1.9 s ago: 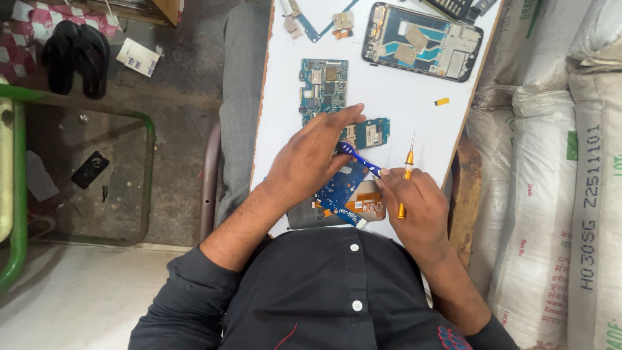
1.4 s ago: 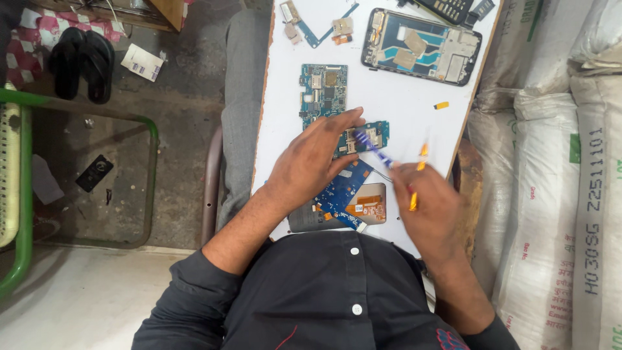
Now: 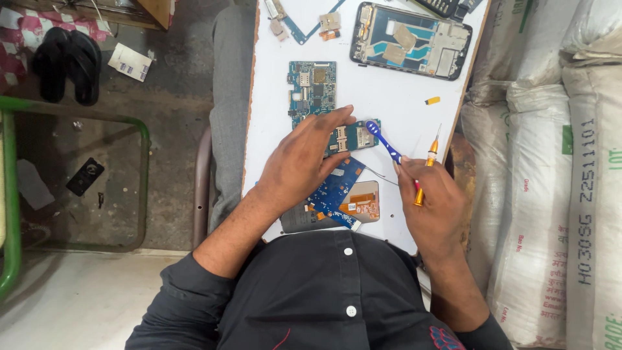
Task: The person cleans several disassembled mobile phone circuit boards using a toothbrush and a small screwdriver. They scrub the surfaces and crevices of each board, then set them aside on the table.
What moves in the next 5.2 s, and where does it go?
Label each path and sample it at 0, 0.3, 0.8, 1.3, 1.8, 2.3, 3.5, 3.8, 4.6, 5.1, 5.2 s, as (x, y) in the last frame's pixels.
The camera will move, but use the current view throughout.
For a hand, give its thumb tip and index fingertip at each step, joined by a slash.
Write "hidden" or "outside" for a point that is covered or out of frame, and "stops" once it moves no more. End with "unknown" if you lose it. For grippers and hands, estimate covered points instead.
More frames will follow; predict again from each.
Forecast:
blue and pink toothbrush: (396, 156) (406, 166) (422, 162) (406, 165) (379, 175) (368, 176) (392, 160) (395, 158) (384, 174) (386, 163) (367, 171)
small orange screwdriver: (428, 167) (439, 173) (458, 171) (440, 171) (410, 184) (399, 183) (425, 168) (428, 166) (416, 181) (419, 169) (398, 179)
left hand: (348, 159)/(349, 105) (347, 159)/(350, 108) (347, 156)/(352, 113) (346, 157)/(351, 114) (348, 162)/(352, 118) (346, 164)/(355, 119) (352, 168)/(350, 115) (339, 166)/(350, 121) (339, 166)/(337, 118) stops
right hand: (400, 168)/(407, 168) (410, 175)/(417, 175) (425, 173)/(433, 169) (411, 177)/(420, 174) (383, 188)/(391, 189) (374, 188)/(380, 187) (396, 172)/(403, 171) (400, 171)/(406, 166) (388, 187)/(394, 185) (390, 175)/(397, 176) (374, 185)/(380, 188)

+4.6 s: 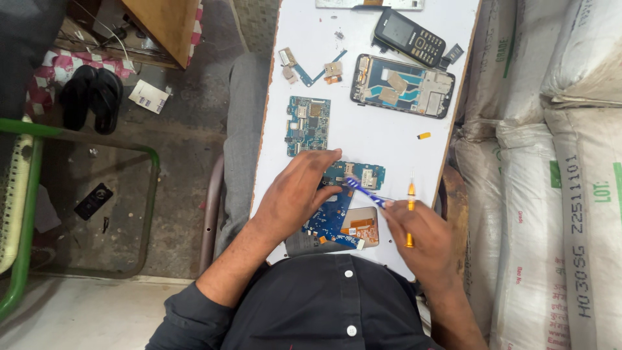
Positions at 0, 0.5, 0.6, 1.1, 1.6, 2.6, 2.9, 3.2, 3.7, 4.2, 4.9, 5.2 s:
blue and pink toothbrush: (381, 202) (383, 192) (365, 199) (361, 193) (382, 200) (363, 193) (375, 200) (366, 192) (352, 197) (363, 202) (377, 190) (376, 191)
small orange screwdriver: (411, 209) (413, 197) (394, 206) (391, 200) (410, 205) (392, 200) (403, 206) (395, 198) (380, 204) (390, 209) (403, 198) (402, 196)
right hand: (385, 214)/(391, 212) (387, 203)/(393, 204) (372, 212)/(377, 215) (365, 205)/(370, 207) (385, 212)/(390, 211) (369, 207)/(373, 201) (377, 209)/(384, 212) (368, 199)/(375, 204) (358, 211)/(360, 205) (368, 214)/(372, 208) (378, 200)/(382, 199) (377, 200)/(382, 198)

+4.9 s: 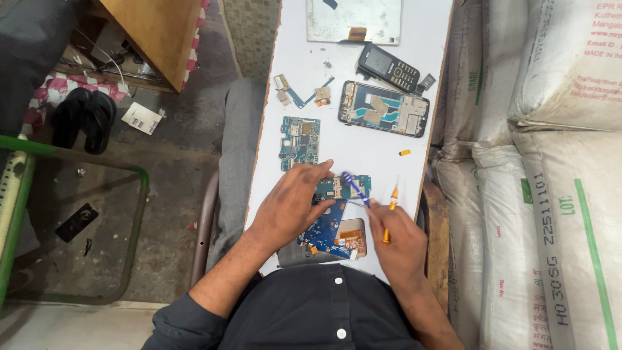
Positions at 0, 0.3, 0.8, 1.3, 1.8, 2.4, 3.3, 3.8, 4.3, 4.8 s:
blue and pink toothbrush: (367, 202) (367, 202) (368, 215) (396, 207) (380, 198) (398, 212) (363, 222) (357, 208) (378, 209) (383, 213)
small orange screwdriver: (392, 209) (390, 208) (392, 219) (420, 213) (405, 202) (425, 217) (385, 227) (382, 215) (402, 216) (406, 222)
right hand: (369, 211)/(373, 211) (367, 211)/(372, 209) (373, 224)/(377, 223) (397, 215)/(401, 220) (381, 207)/(384, 200) (404, 225)/(408, 216) (366, 230)/(370, 228) (361, 218)/(366, 221) (379, 222)/(383, 219) (383, 225)/(388, 225)

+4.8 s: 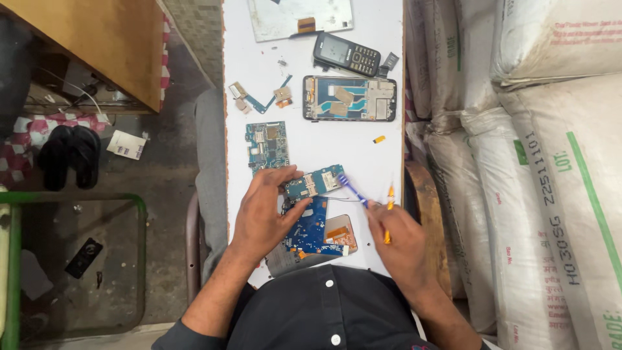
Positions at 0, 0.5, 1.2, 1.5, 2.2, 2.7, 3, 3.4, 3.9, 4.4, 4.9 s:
blue and pink toothbrush: (365, 203) (355, 215) (353, 198) (345, 200) (329, 208) (334, 207) (323, 206) (323, 203) (341, 204) (326, 206) (322, 204)
small orange screwdriver: (390, 209) (380, 219) (379, 203) (369, 202) (355, 210) (359, 209) (348, 207) (347, 203) (366, 203) (351, 204) (345, 200)
right hand: (368, 215)/(372, 215) (359, 225)/(365, 227) (358, 209)/(361, 205) (348, 212)/(350, 206) (336, 217)/(340, 219) (341, 216)/(346, 215) (330, 215)/(333, 212) (328, 211)/(330, 209) (348, 214)/(349, 206) (335, 219)/(331, 205) (330, 215)/(327, 203)

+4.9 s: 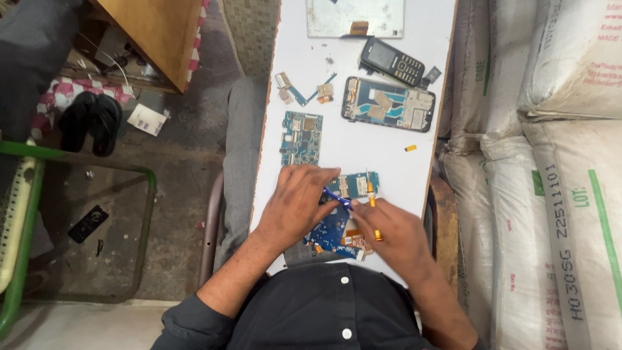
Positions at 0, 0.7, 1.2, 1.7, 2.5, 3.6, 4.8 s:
blue and pink toothbrush: (350, 206) (378, 207) (373, 202) (391, 233) (379, 204) (374, 206) (381, 196)
small orange screwdriver: (373, 206) (405, 205) (399, 204) (417, 224) (406, 209) (401, 205) (410, 197)
right hand: (355, 219)/(355, 206) (382, 217)/(386, 214) (378, 213)/(382, 207) (395, 243)/(395, 231) (381, 213)/(387, 217) (377, 214)/(386, 216) (386, 204)/(394, 210)

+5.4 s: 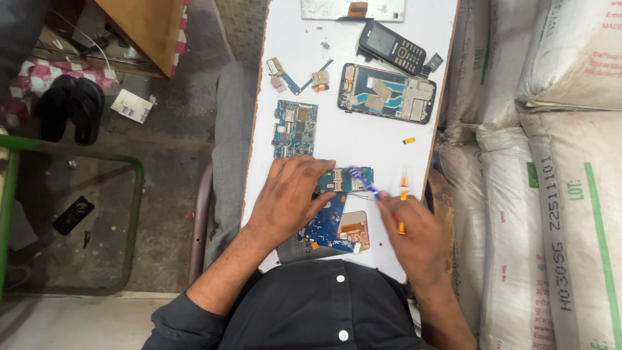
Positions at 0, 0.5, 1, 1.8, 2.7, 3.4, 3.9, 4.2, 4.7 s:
blue and pink toothbrush: (376, 193) (384, 205) (387, 203) (388, 197) (389, 215) (385, 204) (364, 214) (359, 323) hidden
small orange screwdriver: (403, 198) (410, 211) (411, 211) (414, 205) (416, 219) (412, 211) (390, 214) (391, 293) hidden
right hand: (377, 204)/(384, 210) (387, 212)/(393, 215) (389, 215)/(393, 211) (390, 210)/(395, 204) (393, 227)/(397, 221) (385, 216)/(389, 209) (370, 224)/(373, 212) (385, 327)/(376, 304) (387, 332)/(370, 337)

